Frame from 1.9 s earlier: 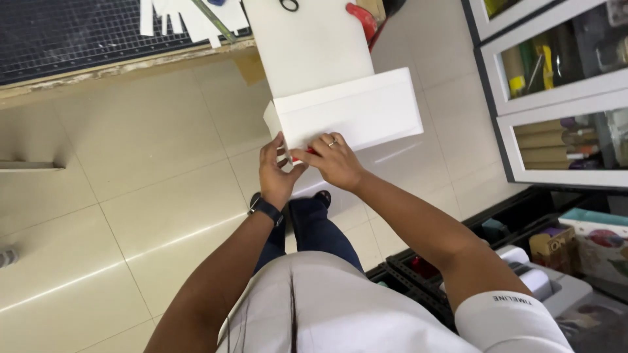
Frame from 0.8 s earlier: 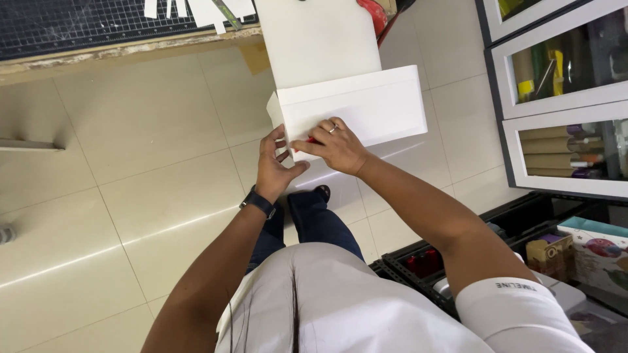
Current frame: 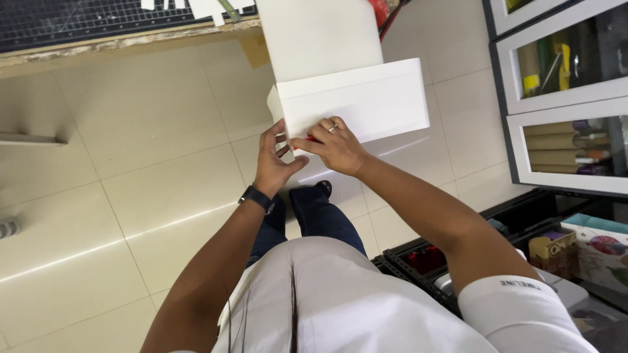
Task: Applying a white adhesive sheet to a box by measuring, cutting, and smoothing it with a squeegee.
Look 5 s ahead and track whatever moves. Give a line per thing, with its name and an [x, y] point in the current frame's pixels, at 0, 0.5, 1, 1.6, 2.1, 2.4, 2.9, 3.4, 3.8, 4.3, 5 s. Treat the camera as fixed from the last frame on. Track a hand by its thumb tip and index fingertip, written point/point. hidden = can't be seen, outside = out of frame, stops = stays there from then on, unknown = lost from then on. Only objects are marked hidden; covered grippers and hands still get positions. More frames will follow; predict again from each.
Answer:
red squeegee: [304, 142] [288, 96] [286, 90] [309, 92] [300, 108] [307, 136] [286, 99] [287, 111] [345, 99] [407, 87] [324, 86]
left hand: [307, 161]/[282, 121] [305, 163]/[282, 123] [280, 136]/[282, 121] [277, 132]/[281, 121] [274, 131]/[282, 119] [272, 130]/[281, 120] [266, 128]/[280, 121] [265, 128]/[280, 123] [267, 128]/[280, 121] [273, 128]/[283, 123] [278, 127]/[284, 122]
right hand: [308, 143]/[291, 142] [300, 104]/[285, 91] [300, 97]/[282, 79] [319, 108]/[313, 84] [304, 111]/[288, 102] [309, 139]/[294, 134] [292, 101]/[277, 90] [295, 113]/[281, 104] [307, 140]/[291, 139] [405, 101]/[416, 83] [333, 105]/[325, 86]

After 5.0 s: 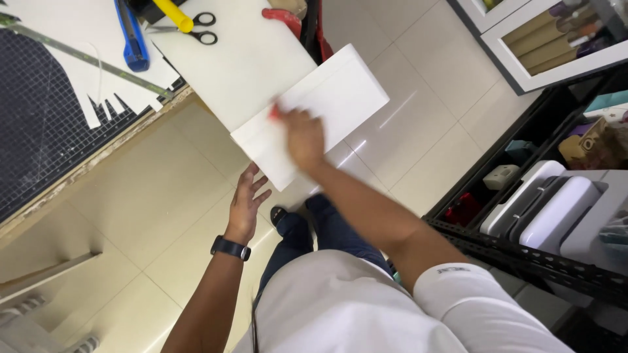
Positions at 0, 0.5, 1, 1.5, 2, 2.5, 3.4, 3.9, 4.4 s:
box wrapped in white sheet: [311, 116] [310, 116] [313, 116] [310, 116] [279, 138] [284, 138] stops
red squeegee: [276, 113] [351, 93] [365, 99] [392, 79] [351, 123] [344, 98] [336, 78] [363, 113] [336, 84]
left hand: [248, 175]/[255, 163] [244, 172]/[254, 161] [252, 169]/[257, 158] [259, 172]/[251, 167] [323, 128]/[333, 108] [341, 138]/[324, 105] [339, 146]/[320, 114] stops
right hand: [292, 125]/[278, 112] [360, 110]/[359, 86] [366, 112]/[377, 101] [394, 87]/[412, 63] [353, 133]/[351, 114] [354, 99]/[339, 89] [348, 77]/[330, 70] [369, 110]/[353, 111] [348, 84]/[331, 75]

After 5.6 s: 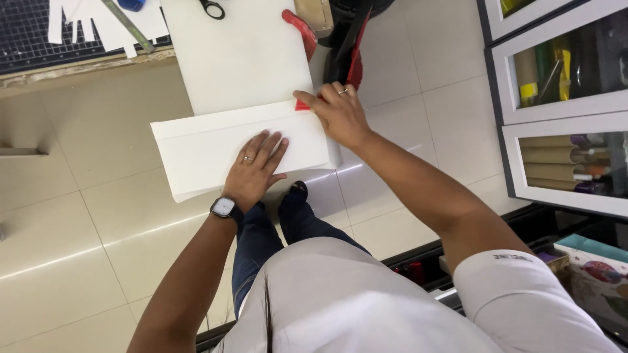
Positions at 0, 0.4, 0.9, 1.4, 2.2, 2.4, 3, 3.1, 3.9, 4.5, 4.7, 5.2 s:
red squeegee: [303, 104] [265, 113] [313, 138] [255, 161] [237, 121] [350, 108] [300, 80] [279, 71] [273, 56] stops
left hand: [290, 174]/[289, 141] [276, 174]/[272, 143] [273, 175]/[260, 141] [257, 179]/[251, 144] [243, 184]/[228, 147] [250, 181]/[233, 145] [282, 175]/[280, 140] [282, 175]/[281, 139] [297, 174]/[283, 138] [300, 172]/[280, 137] [301, 170]/[281, 134] [303, 167]/[281, 135]
right hand: [313, 106]/[296, 95] [273, 116]/[251, 103] [318, 150]/[315, 129] [260, 179]/[254, 155] [251, 141]/[244, 117] [348, 122]/[356, 98] [304, 83]/[298, 53] [286, 77]/[272, 48] [329, 118]/[327, 124] [308, 123]/[308, 127] [301, 121]/[300, 127] [297, 127]/[294, 139]

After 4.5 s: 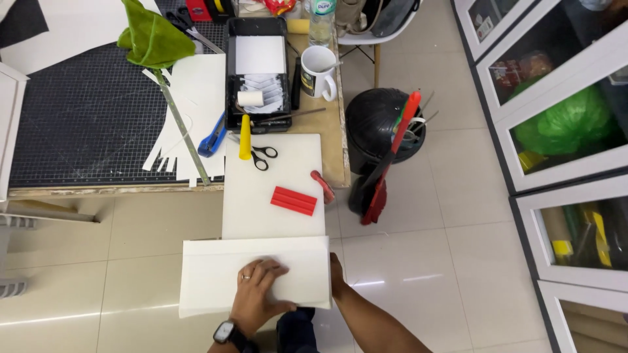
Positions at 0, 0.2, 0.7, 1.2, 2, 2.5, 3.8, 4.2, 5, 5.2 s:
box wrapped in white sheet: [255, 275] [256, 275] [258, 279] [260, 278] [258, 282] [259, 282] [272, 281] [278, 289] [251, 270] [242, 270]
left hand: [296, 308]/[284, 270] [297, 306]/[285, 268] [299, 304]/[285, 268] [298, 309]/[286, 274] [192, 296]/[203, 278] [222, 306]/[201, 279] [285, 315]/[280, 261] [272, 324]/[272, 268] [204, 326]/[183, 267] [214, 330]/[215, 274]
right hand: [317, 254]/[317, 256] [311, 250]/[310, 254] [308, 252]/[304, 261] [331, 250]/[322, 264] [314, 278]/[319, 283] [303, 283]/[319, 281] [346, 249]/[340, 258] [363, 259]/[357, 268] [339, 254]/[341, 251] [318, 176]/[323, 179]

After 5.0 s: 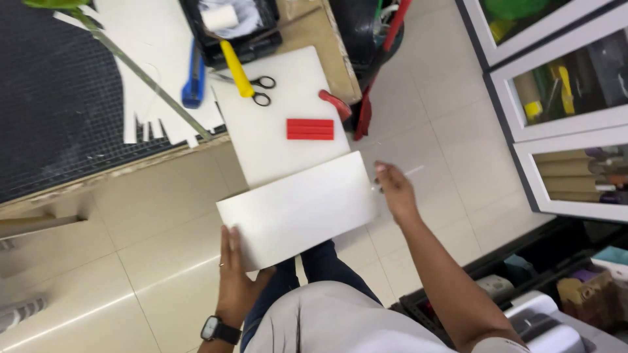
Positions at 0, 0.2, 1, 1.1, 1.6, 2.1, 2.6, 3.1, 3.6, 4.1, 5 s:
box wrapped in white sheet: [297, 209] [289, 211] [271, 207] [270, 207] [269, 206] [283, 204] [287, 199] [291, 201] [292, 202] stops
thin brown paintbrush: [289, 22] [289, 22] outside outside outside outside [466, 182] [404, 197] [406, 192] [401, 189] [415, 221]
left hand: [273, 271]/[231, 227] [283, 270]/[267, 222] [279, 241]/[292, 220] [275, 242]/[289, 221] [301, 223]/[313, 202] [332, 208]/[341, 204] [352, 192]/[368, 185] [348, 195]/[372, 162] [348, 194]/[363, 155] [348, 195]/[362, 157] [349, 195]/[365, 169]
right hand: [381, 167]/[376, 165] [343, 90]/[345, 94] outside outside outside outside/[285, 9] [476, 176]/[463, 178] [397, 193]/[392, 192] [401, 186]/[394, 193] [396, 184]/[390, 190] [410, 216]/[406, 221]

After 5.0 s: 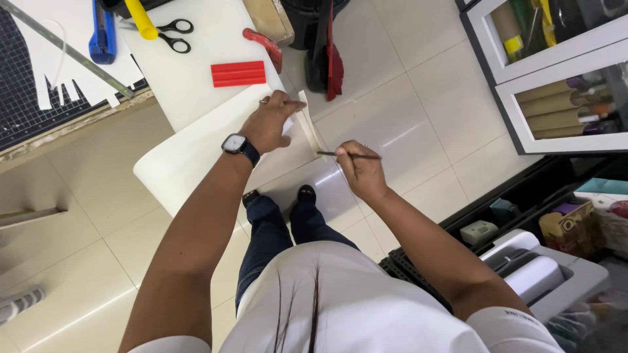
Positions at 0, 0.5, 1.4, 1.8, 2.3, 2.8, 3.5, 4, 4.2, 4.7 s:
box wrapped in white sheet: [229, 150] [230, 152] [235, 149] [238, 147] [239, 147] [236, 147] [205, 168] [225, 164] [237, 164] [239, 163]
red squeegee: [238, 74] [238, 74] [238, 74] [238, 74] [238, 74] [238, 74] [238, 74] [237, 62] [332, 91] [312, 112]
thin brown paintbrush: [348, 155] [350, 111] [352, 91] [358, 94] [358, 95] [362, 93] outside hidden hidden hidden
left hand: [286, 140]/[300, 110] [285, 141]/[299, 105] [286, 141]/[297, 98] [286, 140]/[297, 97] [287, 140]/[297, 97] [286, 137]/[295, 94] [115, 206]/[77, 203] [204, 169]/[187, 152] [297, 175]/[284, 135] [299, 167]/[289, 130]
right hand: [339, 149]/[338, 156] [346, 104]/[339, 112] [351, 83]/[343, 95] [357, 86]/[350, 96] [357, 87]/[350, 96] [360, 87]/[356, 94] outside [240, 65]/[229, 59] [327, 86]/[332, 80] [311, 111]/[311, 109]

